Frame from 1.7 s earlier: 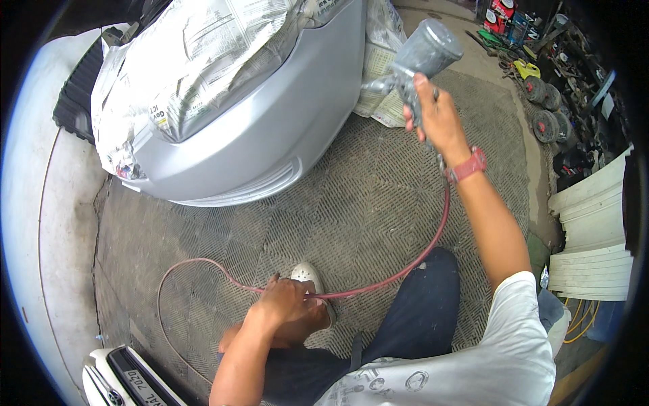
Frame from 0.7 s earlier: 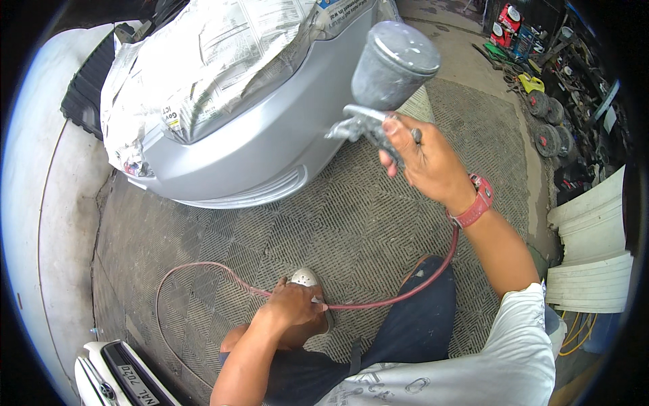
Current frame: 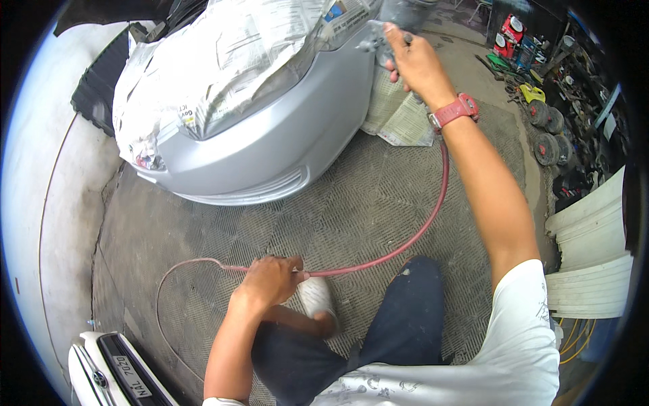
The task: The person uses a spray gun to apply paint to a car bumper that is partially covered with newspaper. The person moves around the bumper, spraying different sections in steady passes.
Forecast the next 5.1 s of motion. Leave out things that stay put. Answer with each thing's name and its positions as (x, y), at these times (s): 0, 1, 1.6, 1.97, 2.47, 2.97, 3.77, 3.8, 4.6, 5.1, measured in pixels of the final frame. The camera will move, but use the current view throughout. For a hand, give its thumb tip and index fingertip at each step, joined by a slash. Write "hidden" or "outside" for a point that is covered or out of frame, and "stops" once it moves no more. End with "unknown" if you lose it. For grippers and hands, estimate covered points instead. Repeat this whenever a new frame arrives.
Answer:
metal paint spray gun with cup: (390, 30) (405, 7) (408, 10) (424, 2) (422, 25) (423, 27) (397, 109) (397, 112) (392, 165) (313, 215)
red air hose: (309, 274) (363, 213) (395, 223) (404, 226) (387, 242) (388, 243) (374, 281) (372, 285) (319, 316) (273, 321)
left hand: (307, 274)/(296, 270) (365, 200)/(360, 215) (400, 223)/(383, 229) (411, 223)/(396, 233) (395, 242)/(380, 252) (395, 244)/(384, 255) (377, 283)/(364, 290) (375, 287)/(361, 294) (316, 312)/(302, 323) (260, 317)/(253, 328)
right hand: (382, 25)/(381, 43) outside/(408, 19) (414, 2)/(406, 29) outside/(416, 16) (426, 18)/(411, 30) (428, 21)/(411, 29) (398, 103)/(393, 121) (397, 106)/(392, 125) (386, 176)/(380, 176) (308, 231)/(305, 218)

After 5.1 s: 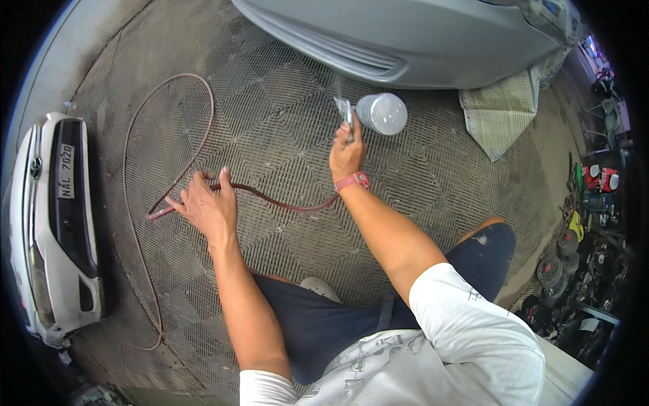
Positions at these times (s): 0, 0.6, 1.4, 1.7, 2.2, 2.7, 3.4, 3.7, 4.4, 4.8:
metal paint spray gun with cup: (361, 114) (479, 160) (471, 147) (413, 100) (559, 150) outside outside (293, 74) outside outside
red air hose: (235, 186) (286, 159) (263, 172) (265, 177) (295, 174) (268, 196) (205, 212) (193, 214) (126, 55) (192, 188)
left hand: (225, 172)/(209, 181) (278, 149)/(266, 152) (256, 160)/(245, 165) (261, 159)/(247, 163) (295, 163)/(281, 165) (283, 167)/(269, 159) (250, 116)/(239, 99) (290, 99)/(295, 87) outside outside
right hand: (344, 124)/(350, 111) (470, 156)/(459, 152) (457, 148)/(442, 134) (416, 120)/(391, 118) (565, 151)/(536, 133) outside outside (247, 140)/(293, 81) (311, 176)/(322, 114) (309, 190)/(314, 124)

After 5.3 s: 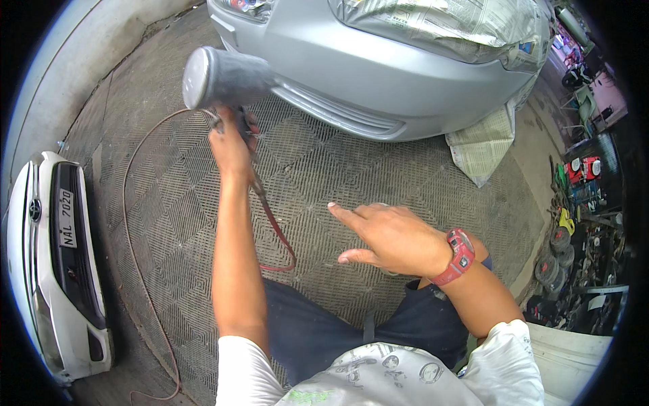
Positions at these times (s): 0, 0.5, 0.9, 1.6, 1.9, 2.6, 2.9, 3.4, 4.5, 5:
metal paint spray gun with cup: (231, 91) (271, 134) (211, 102) (330, 189) (290, 155) (274, 139) (341, 171) (306, 150) (241, 116) (323, 156)
red air hose: (284, 268) (232, 242) (285, 256) (261, 254) (258, 248) (262, 243) (277, 245) (277, 242) (309, 227) (282, 195)
left hand: (219, 101)/(250, 118) (262, 136)/(281, 147) (202, 112)/(229, 115) (320, 188)/(330, 190) (285, 158)/(302, 164) (266, 148)/(289, 148) (333, 173)/(346, 177) (298, 160)/(322, 167) (233, 123)/(255, 136) (313, 161)/(329, 179)
right hand: (344, 262)/(336, 206) (342, 276)/(331, 221) (349, 278)/(338, 223) (344, 278)/(334, 225) (349, 281)/(337, 227) (355, 283)/(343, 228) (349, 286)/(339, 232) (347, 289)/(336, 233) (354, 290)/(342, 232) (344, 283)/(337, 230)

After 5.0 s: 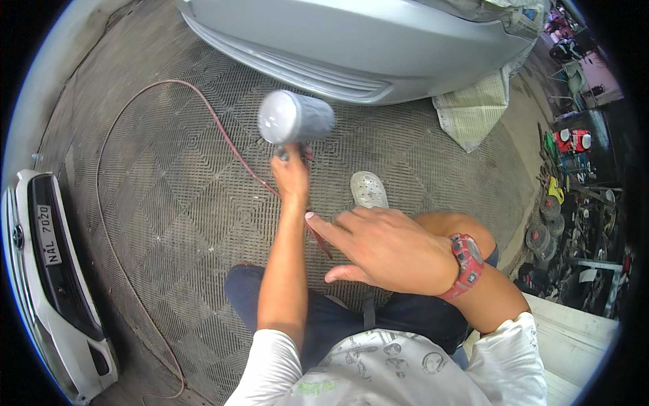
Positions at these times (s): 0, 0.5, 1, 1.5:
metal paint spray gun with cup: (297, 126) (395, 168) (441, 155) (491, 151)
red air hose: (253, 175) (275, 235) (274, 252) (294, 242)
left hand: (286, 133)/(306, 151) (323, 182)/(368, 157) (345, 245)/(332, 243) (292, 235)/(267, 231)
right hand: (332, 280)/(319, 218) (361, 220)/(390, 173) (447, 159)/(412, 155) (495, 146)/(470, 145)

